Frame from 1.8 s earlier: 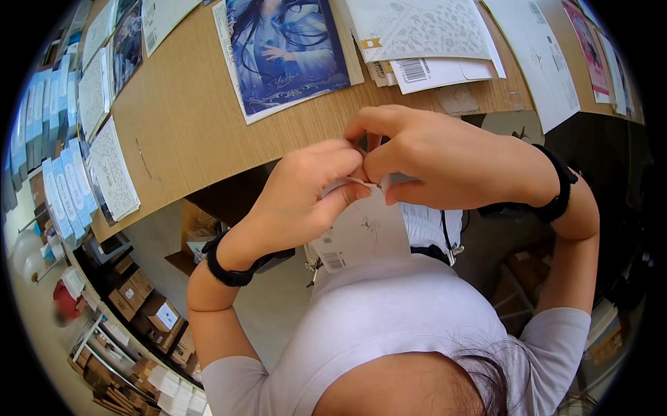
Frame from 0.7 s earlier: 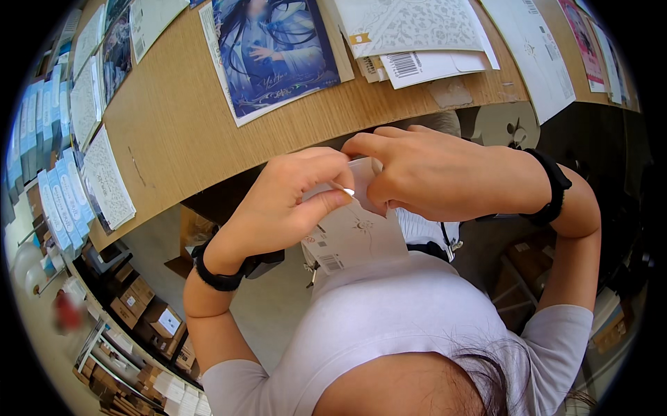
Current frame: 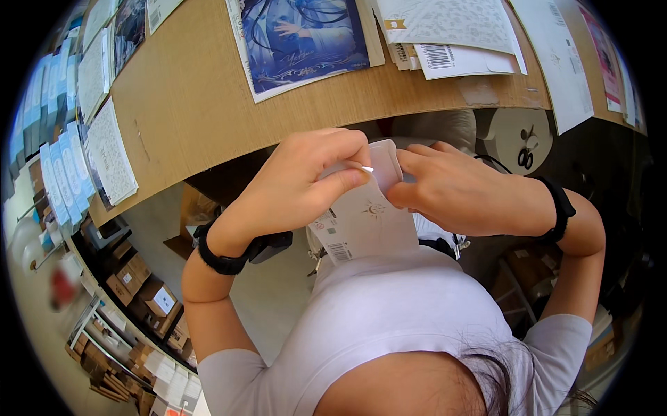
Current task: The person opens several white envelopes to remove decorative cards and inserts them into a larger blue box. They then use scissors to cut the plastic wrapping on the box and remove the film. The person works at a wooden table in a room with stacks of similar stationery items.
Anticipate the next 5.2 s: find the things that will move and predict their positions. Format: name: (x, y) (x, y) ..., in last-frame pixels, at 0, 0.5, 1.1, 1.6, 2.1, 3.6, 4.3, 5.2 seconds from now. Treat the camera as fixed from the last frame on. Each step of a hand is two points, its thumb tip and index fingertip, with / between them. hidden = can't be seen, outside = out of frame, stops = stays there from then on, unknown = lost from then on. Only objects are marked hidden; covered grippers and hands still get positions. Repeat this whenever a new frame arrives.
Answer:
left hand: (355, 178)/(351, 171) (358, 183)/(348, 178) (352, 168)/(343, 165) (341, 180)/(333, 174) (343, 180)/(332, 180) (349, 172)/(338, 170) (337, 174)/(327, 170) (343, 200)/(317, 175)
right hand: (424, 199)/(402, 196) (423, 198)/(393, 194) (427, 197)/(406, 192) (414, 201)/(394, 195) (410, 197)/(395, 189) (436, 224)/(427, 221) (434, 237)/(420, 237) (416, 207)/(402, 196)

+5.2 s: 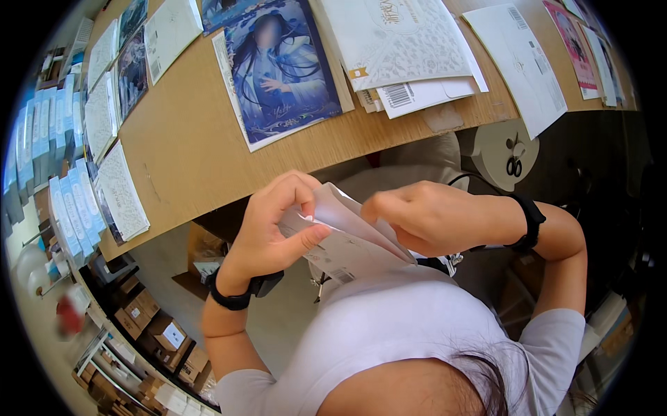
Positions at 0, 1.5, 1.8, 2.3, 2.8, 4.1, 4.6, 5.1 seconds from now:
white envelope with pink card: (349, 241) (285, 260) (282, 262) (270, 261) (379, 320) hidden (617, 134) (597, 192)
left hand: (330, 231)/(307, 212) (286, 235)/(270, 204) (267, 242)/(270, 208) (265, 258)/(265, 216) (254, 289)/(256, 245) (488, 161)/(559, 60) (441, 47)/(403, 10) (481, 111)/(448, 103)
right hand: (398, 231)/(383, 223) (334, 253)/(310, 241) (329, 263)/(305, 244) (337, 254)/(306, 253) (396, 278)/(361, 268) unknown

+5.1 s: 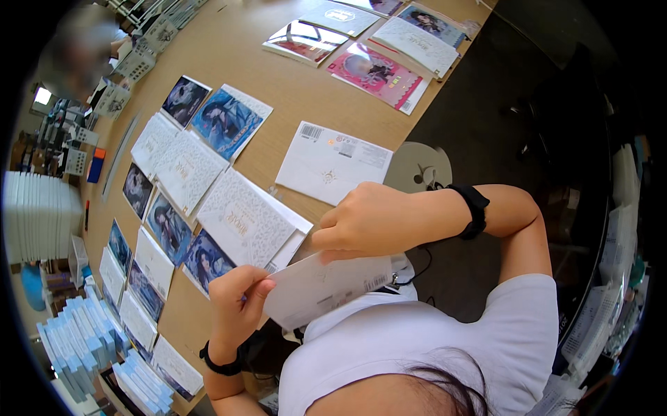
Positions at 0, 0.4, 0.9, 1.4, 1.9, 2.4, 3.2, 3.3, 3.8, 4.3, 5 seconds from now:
white envelope with pink card: (328, 283) (346, 184) (414, 41) (413, 42) stops
white envelope with blue card: (333, 166) (333, 166) (333, 166) (333, 166) (329, 170) (331, 135) (211, 277) (217, 270) (247, 225) (299, 172) (348, 150)
left hand: (274, 281)/(264, 285) (240, 277)/(240, 261) (200, 313)/(199, 303) (209, 312)/(211, 305) (220, 312)/(222, 308) (215, 306)/(219, 302) (221, 316)/(214, 319) (227, 311)/(219, 314) (251, 276)/(240, 278) (274, 235)/(250, 202) (333, 205)/(300, 174)
right hand: (337, 260)/(344, 245) (416, 164)/(420, 156) (444, 65)/(437, 51) (428, 80)/(425, 71) (368, 218)/(350, 171) (391, 153)/(375, 142) (247, 231)/(205, 222) (245, 224)/(219, 209) (287, 167)/(281, 153) (349, 124)/(341, 112) (379, 115)/(383, 109)

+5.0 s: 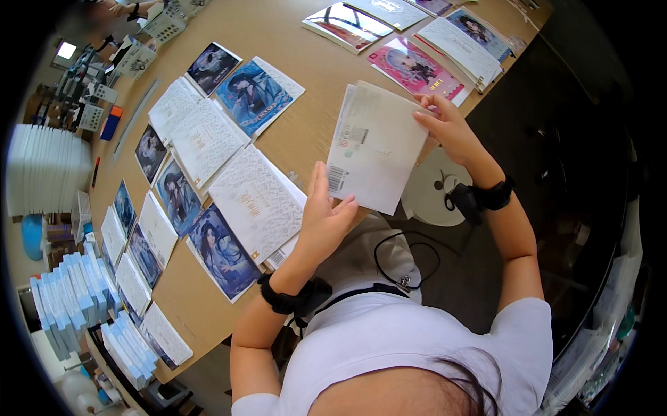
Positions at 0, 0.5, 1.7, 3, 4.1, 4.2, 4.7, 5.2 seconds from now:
white envelope with blue card: (379, 146) (386, 139) (297, 292) (301, 296) (302, 302) stops
left hand: (354, 200)/(325, 162) (351, 220)/(328, 169) (242, 285)/(241, 269) (263, 276)/(262, 266) (264, 284)/(259, 281) (265, 284)/(259, 282) (258, 289)/(252, 289) (260, 290)/(254, 288)
right hand: (416, 115)/(421, 109) (416, 91)/(418, 94) (270, 254)/(260, 254) (272, 264)/(267, 261) (288, 284)/(279, 279) (289, 286)/(280, 280) (286, 289)/(282, 287) (302, 291)/(299, 288)

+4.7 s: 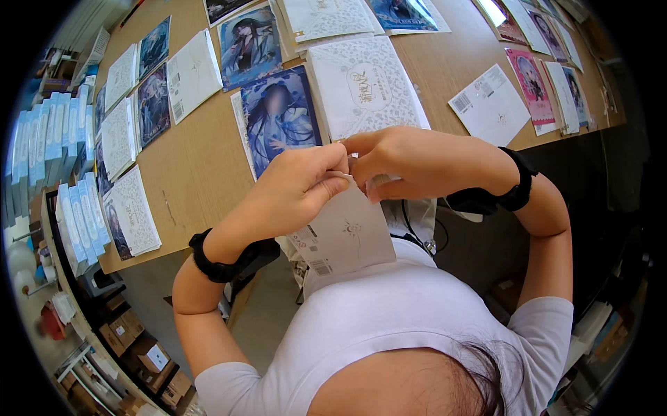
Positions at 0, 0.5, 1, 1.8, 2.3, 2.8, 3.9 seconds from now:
left hand: (342, 183)/(332, 180) (342, 185)/(334, 180) (337, 183)/(327, 180) (318, 185)/(307, 185) (328, 187)/(316, 187) (329, 193)/(314, 194) (326, 189)/(314, 189)
right hand: (378, 198)/(373, 193) (385, 209)/(380, 204) (383, 216)/(378, 207) (378, 208)/(372, 201) (383, 224)/(376, 215) (387, 228)/(380, 220) (391, 239)/(380, 230)

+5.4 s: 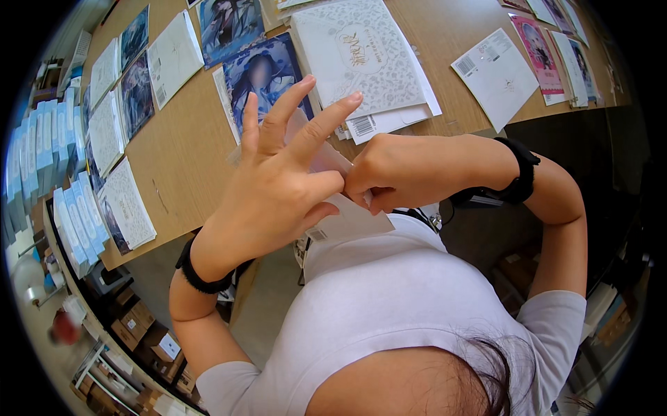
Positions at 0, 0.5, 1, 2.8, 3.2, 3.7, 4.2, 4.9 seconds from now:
white envelope with blue card: (336, 203) (316, 212) (309, 204) (201, 153) (197, 149) (184, 149) (181, 149) (234, 189)
left hand: (316, 207)/(324, 191) (327, 224)/(319, 216) (314, 199)/(306, 193) (197, 166)/(145, 112) (167, 176)/(137, 108) (166, 166)/(132, 137) (167, 191)/(116, 143) (217, 219)/(190, 171)
right hand: (378, 210)/(372, 205) (383, 248)/(365, 237) (376, 233)/(370, 222) (274, 117)/(257, 119) (263, 102)/(244, 101) (262, 147)/(250, 139) (232, 118)/(214, 114) (298, 183)/(296, 178)

